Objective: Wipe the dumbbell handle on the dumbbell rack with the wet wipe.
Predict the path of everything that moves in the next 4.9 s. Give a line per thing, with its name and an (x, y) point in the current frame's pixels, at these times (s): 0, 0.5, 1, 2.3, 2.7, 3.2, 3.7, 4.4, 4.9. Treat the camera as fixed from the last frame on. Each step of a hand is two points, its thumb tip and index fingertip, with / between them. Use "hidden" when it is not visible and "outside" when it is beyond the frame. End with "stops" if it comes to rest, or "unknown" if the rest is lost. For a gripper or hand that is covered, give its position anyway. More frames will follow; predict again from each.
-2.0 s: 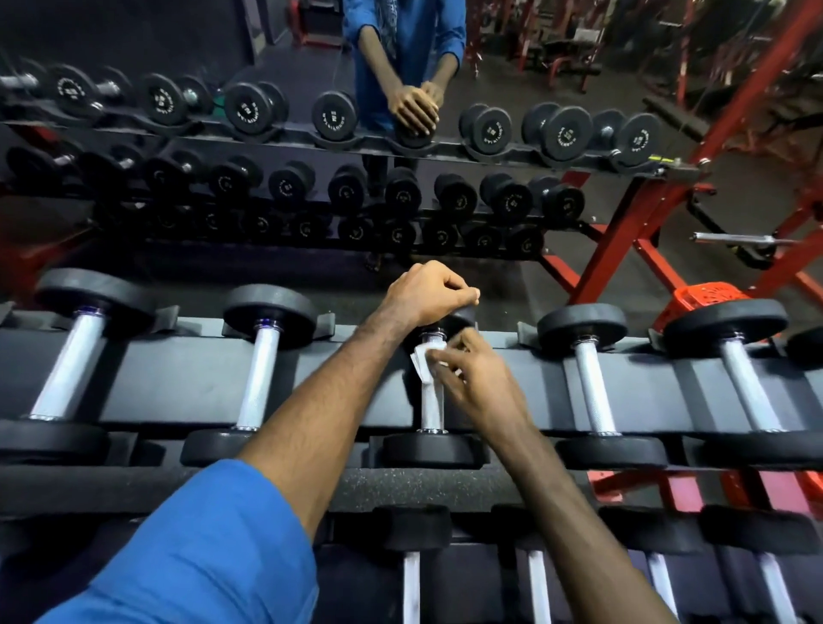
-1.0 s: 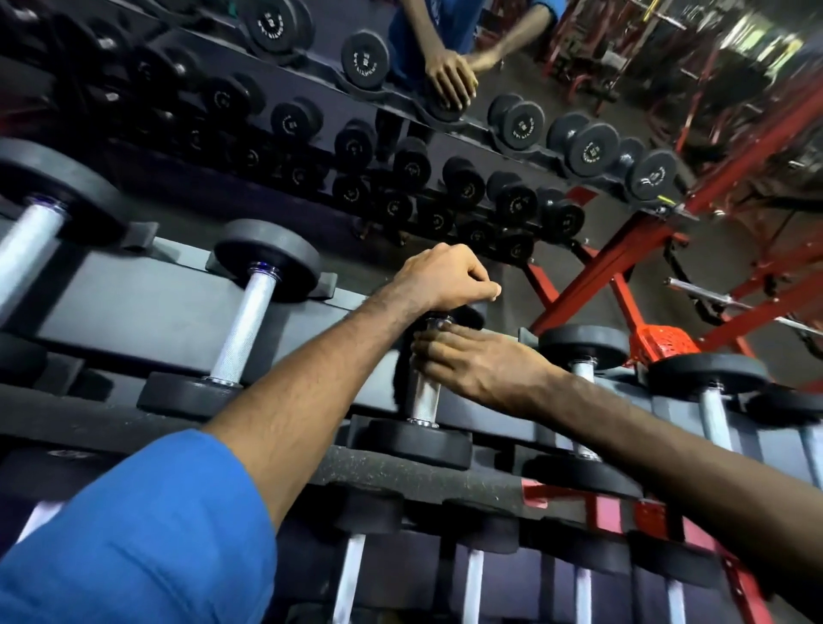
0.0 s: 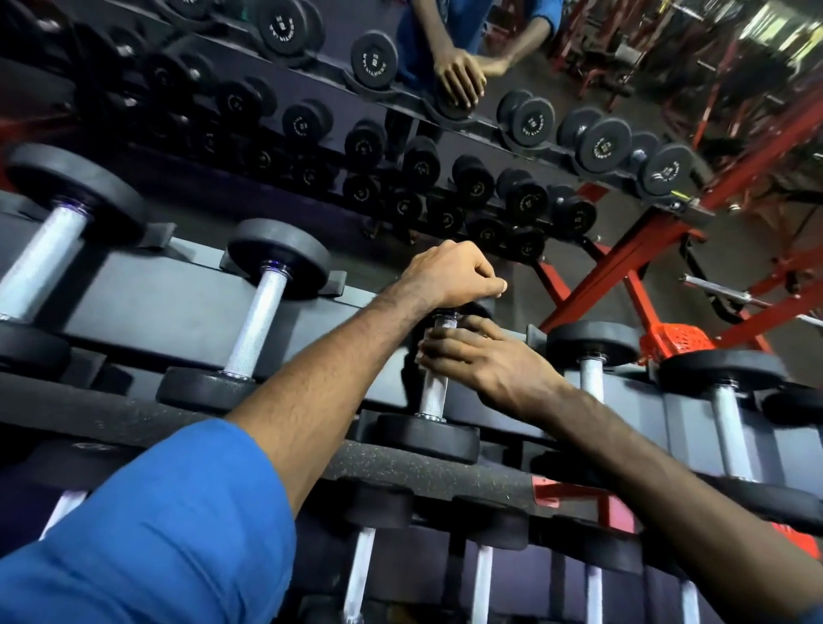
white wet wipe: (424, 350) (426, 343) (432, 375) (431, 337) (434, 343) (426, 380) (461, 362) (448, 333) (450, 368)
right hand: (462, 363)/(425, 356) (470, 361)/(430, 343) (459, 389)/(436, 372) (407, 342)/(413, 341) (422, 347)/(420, 346) (406, 390)/(416, 392) (464, 375)/(460, 367) (446, 337)/(461, 340) (454, 373)/(457, 373)

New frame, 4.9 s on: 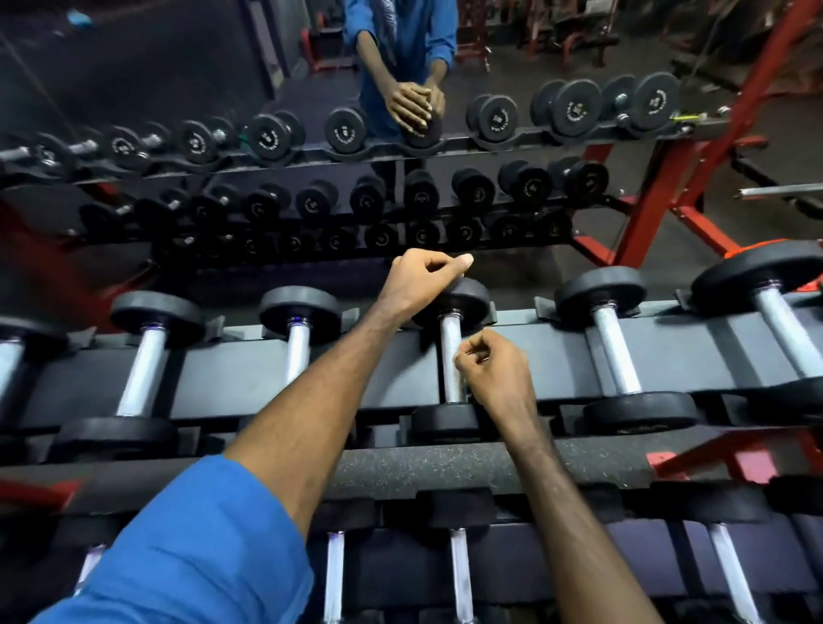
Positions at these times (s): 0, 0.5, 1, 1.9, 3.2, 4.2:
white wet wipe: (458, 356) (464, 362) (304, 339) (293, 351) (302, 362) (286, 376)
left hand: (467, 259)/(462, 276) (342, 270)/(346, 274) (317, 281)/(335, 290) (333, 278)/(332, 292) stops
right hand: (463, 360)/(465, 359) (462, 380)/(468, 362) (308, 364)/(299, 344) (294, 355)/(303, 353) (308, 364)/(305, 362) (282, 364)/(293, 368)

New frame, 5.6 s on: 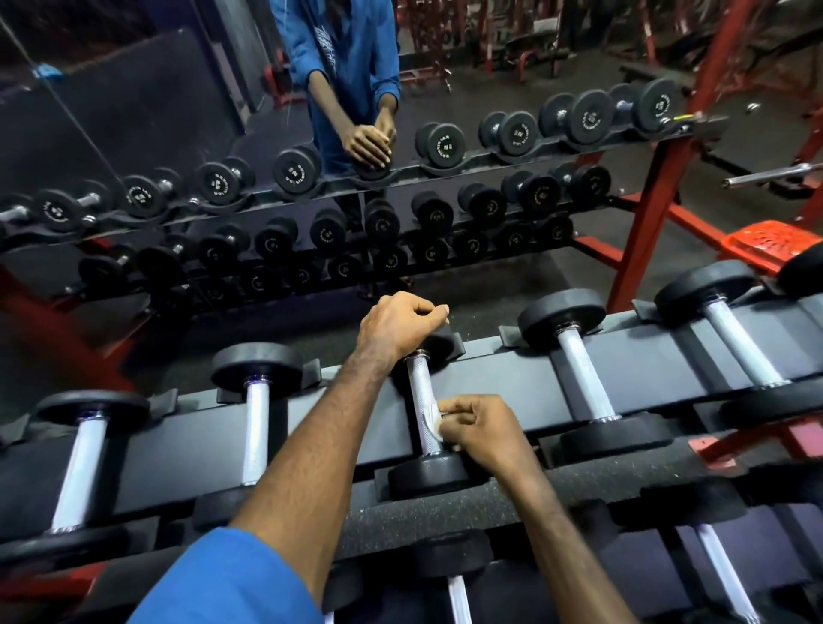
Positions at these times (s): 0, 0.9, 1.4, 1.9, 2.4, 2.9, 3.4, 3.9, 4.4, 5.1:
white wet wipe: (432, 423) (421, 403) (408, 392) (404, 398) (404, 395) (405, 400) (410, 426) (417, 384) (408, 403) (415, 392)
right hand: (440, 427)/(431, 421) (422, 409)/(439, 401) (409, 392)/(418, 393) (440, 395)/(410, 398) (428, 398)/(412, 396) (435, 399)/(409, 399) (447, 428)/(412, 426) (440, 396)/(422, 386) (407, 394)/(405, 400) (404, 400)/(412, 404)

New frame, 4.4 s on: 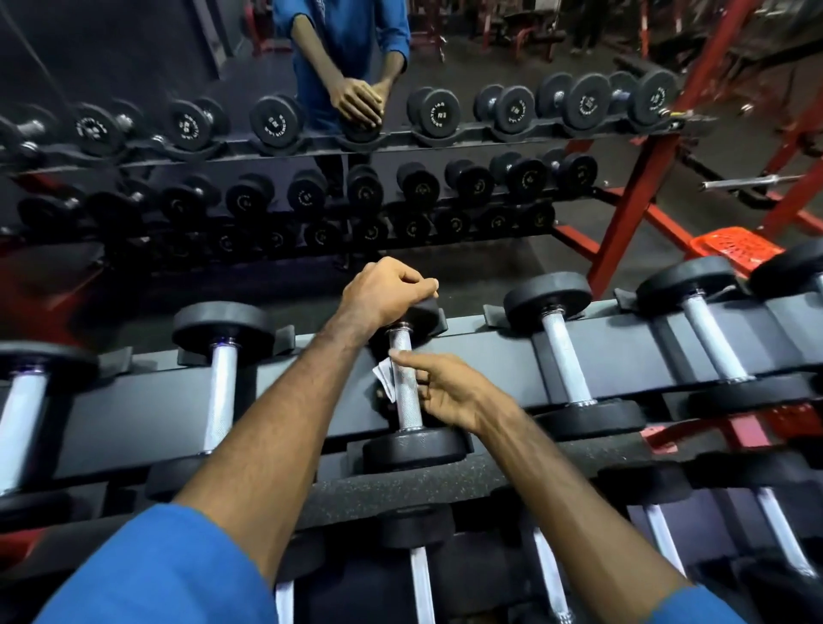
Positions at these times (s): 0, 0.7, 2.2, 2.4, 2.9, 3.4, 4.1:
white wet wipe: (387, 377) (394, 366) (391, 387) (393, 358) (411, 374) (407, 394) (234, 408)
left hand: (437, 278)/(432, 289) (436, 278)/(429, 291) (435, 279)/(425, 292) (434, 278)/(424, 292) (434, 279)/(426, 292) (436, 280)/(428, 298) (264, 317)/(273, 313)
right hand: (386, 368)/(384, 373) (382, 374)/(390, 379) (383, 396)/(405, 402) (384, 341)/(407, 351) (419, 382)/(413, 370) (413, 403)/(420, 397) (244, 414)/(242, 416)

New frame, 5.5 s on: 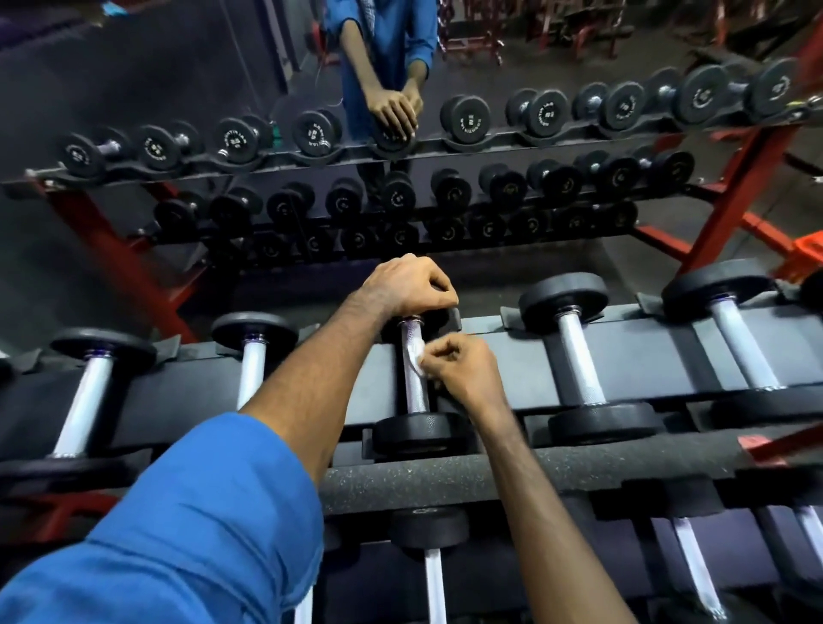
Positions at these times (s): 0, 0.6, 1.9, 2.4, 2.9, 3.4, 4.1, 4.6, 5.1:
white wet wipe: (415, 356) (413, 371) (409, 355) (402, 388) (402, 347) (401, 392) hidden hidden (409, 373)
right hand: (424, 364)/(426, 365) (428, 376)/(415, 368) (401, 367)/(425, 357) (412, 395)/(411, 389) (410, 355)/(412, 357) (431, 391)/(402, 387) (423, 373)/(405, 369) (416, 367)/(404, 367) (438, 389)/(417, 374)

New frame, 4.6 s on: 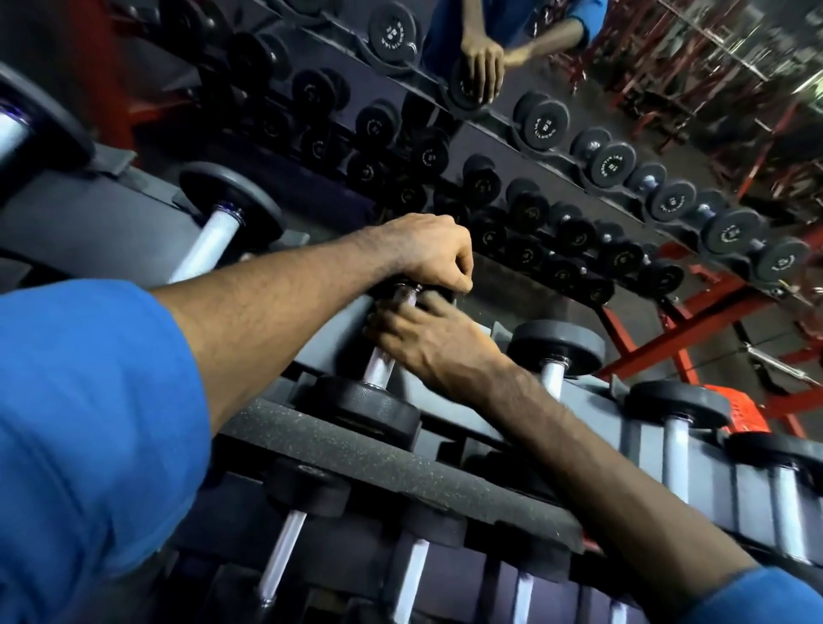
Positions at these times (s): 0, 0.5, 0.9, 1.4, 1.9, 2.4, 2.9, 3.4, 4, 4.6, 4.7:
white wet wipe: hidden (383, 343) (401, 339) (387, 345) (383, 320) (386, 341) (382, 350) (382, 319) (388, 350) (405, 302) (403, 301)
right hand: (399, 343)/(379, 333) (405, 374)/(392, 349) (404, 353)/(404, 345) (400, 347)/(382, 343) (374, 307)/(381, 308) (374, 328)/(374, 333) (362, 347)/(374, 355) (394, 319)/(397, 326) (395, 367)/(382, 349) (400, 304)/(417, 305) (398, 304)/(415, 305)

